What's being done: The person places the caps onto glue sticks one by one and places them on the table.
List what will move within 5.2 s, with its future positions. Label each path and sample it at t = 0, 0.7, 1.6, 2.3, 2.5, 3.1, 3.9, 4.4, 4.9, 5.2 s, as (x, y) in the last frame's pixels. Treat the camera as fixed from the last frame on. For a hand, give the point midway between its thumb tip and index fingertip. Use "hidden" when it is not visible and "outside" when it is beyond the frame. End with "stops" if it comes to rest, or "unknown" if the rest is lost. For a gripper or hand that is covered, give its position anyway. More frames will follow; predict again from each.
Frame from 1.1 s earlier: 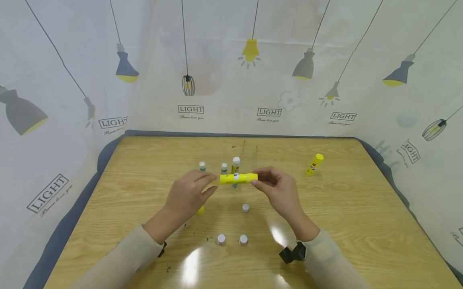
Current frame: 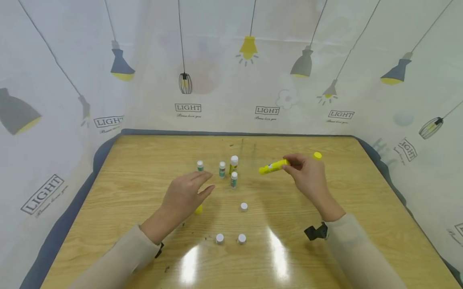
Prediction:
yellow glue stick: (274, 167) (294, 163) (302, 165) stops
left hand: (215, 180) (215, 180) (221, 180) (218, 183) (214, 184) (211, 187) (210, 187) (208, 189) stops
right hand: (281, 161) (297, 156) (302, 157) (303, 154) (293, 156) (258, 167) (242, 167) (237, 166) (233, 166) (232, 166)

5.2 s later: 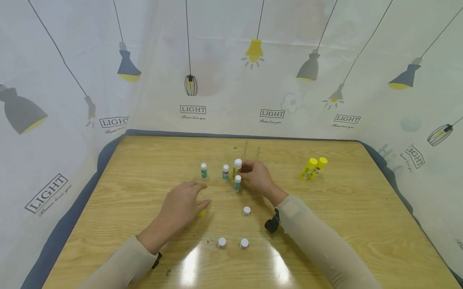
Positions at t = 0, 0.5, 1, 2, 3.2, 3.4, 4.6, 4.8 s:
yellow glue stick: (237, 168) (239, 167) (251, 172) (258, 177) (254, 181) (254, 181) (245, 185) (244, 187)
yellow glue stick cap: (203, 212) (203, 212) (203, 212) (203, 212) (203, 211) (203, 211) (214, 192) (216, 190)
left hand: (210, 192) (208, 194) (210, 195) (211, 202) (205, 208) (205, 208) (217, 190) (218, 187)
right hand: (236, 169) (238, 168) (249, 170) (255, 176) (250, 181) (250, 181) (243, 185) (242, 186)

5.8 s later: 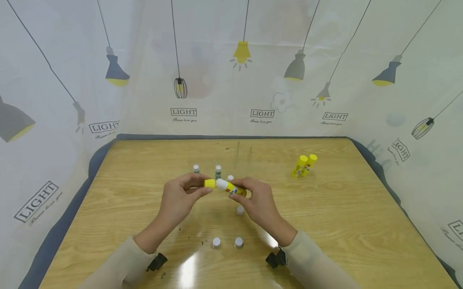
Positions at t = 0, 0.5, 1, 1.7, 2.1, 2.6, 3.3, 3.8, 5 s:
yellow glue stick cap: (210, 184) (211, 185) (212, 186) (214, 188) (216, 188) (216, 189) (218, 190) (223, 189) (236, 188)
left hand: (212, 183) (213, 184) (214, 184) (217, 187) (217, 187) (218, 187) (221, 188) (225, 187) (225, 183)

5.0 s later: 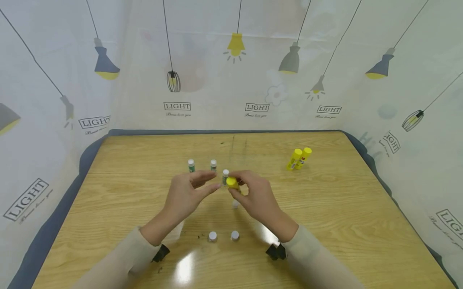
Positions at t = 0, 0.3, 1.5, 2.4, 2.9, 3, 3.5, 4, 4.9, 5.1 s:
yellow glue stick: (234, 189) (243, 187) (282, 163) stops
yellow glue stick cap: (231, 182) (243, 179) (286, 156) stops
left hand: (220, 178) (215, 177) (201, 178) (193, 176) (189, 172) (189, 170) (190, 165) (194, 167) stops
right hand: (229, 181) (241, 178) (281, 156) (283, 153) (284, 153) (282, 155) (263, 167) (248, 179) (241, 187) (241, 188)

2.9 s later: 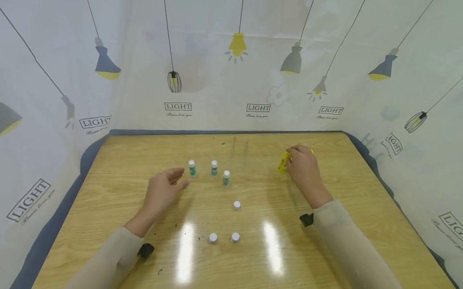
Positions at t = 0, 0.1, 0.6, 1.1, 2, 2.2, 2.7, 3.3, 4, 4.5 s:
left hand: (190, 173) (190, 171) (191, 166) (195, 168) (196, 167) (196, 167) (196, 168) (196, 166) (200, 170) (204, 173)
right hand: (285, 154) (283, 156) (265, 168) (249, 180) (242, 189) (243, 190) (243, 190) (239, 191) (235, 198) (235, 201)

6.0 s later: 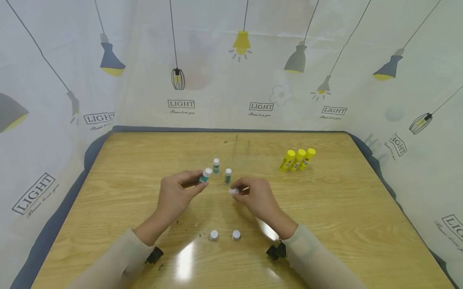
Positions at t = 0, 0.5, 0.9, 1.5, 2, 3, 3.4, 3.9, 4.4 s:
small green glue stick: (205, 177) (207, 181) (208, 183) (212, 184) (213, 184) (215, 185) stops
white glue stick cap: (234, 192) (233, 184) (232, 183) (229, 182) stops
left hand: (209, 177) (212, 179) (214, 181) (216, 182) (216, 182) (218, 183) (218, 183) (222, 184) (223, 185)

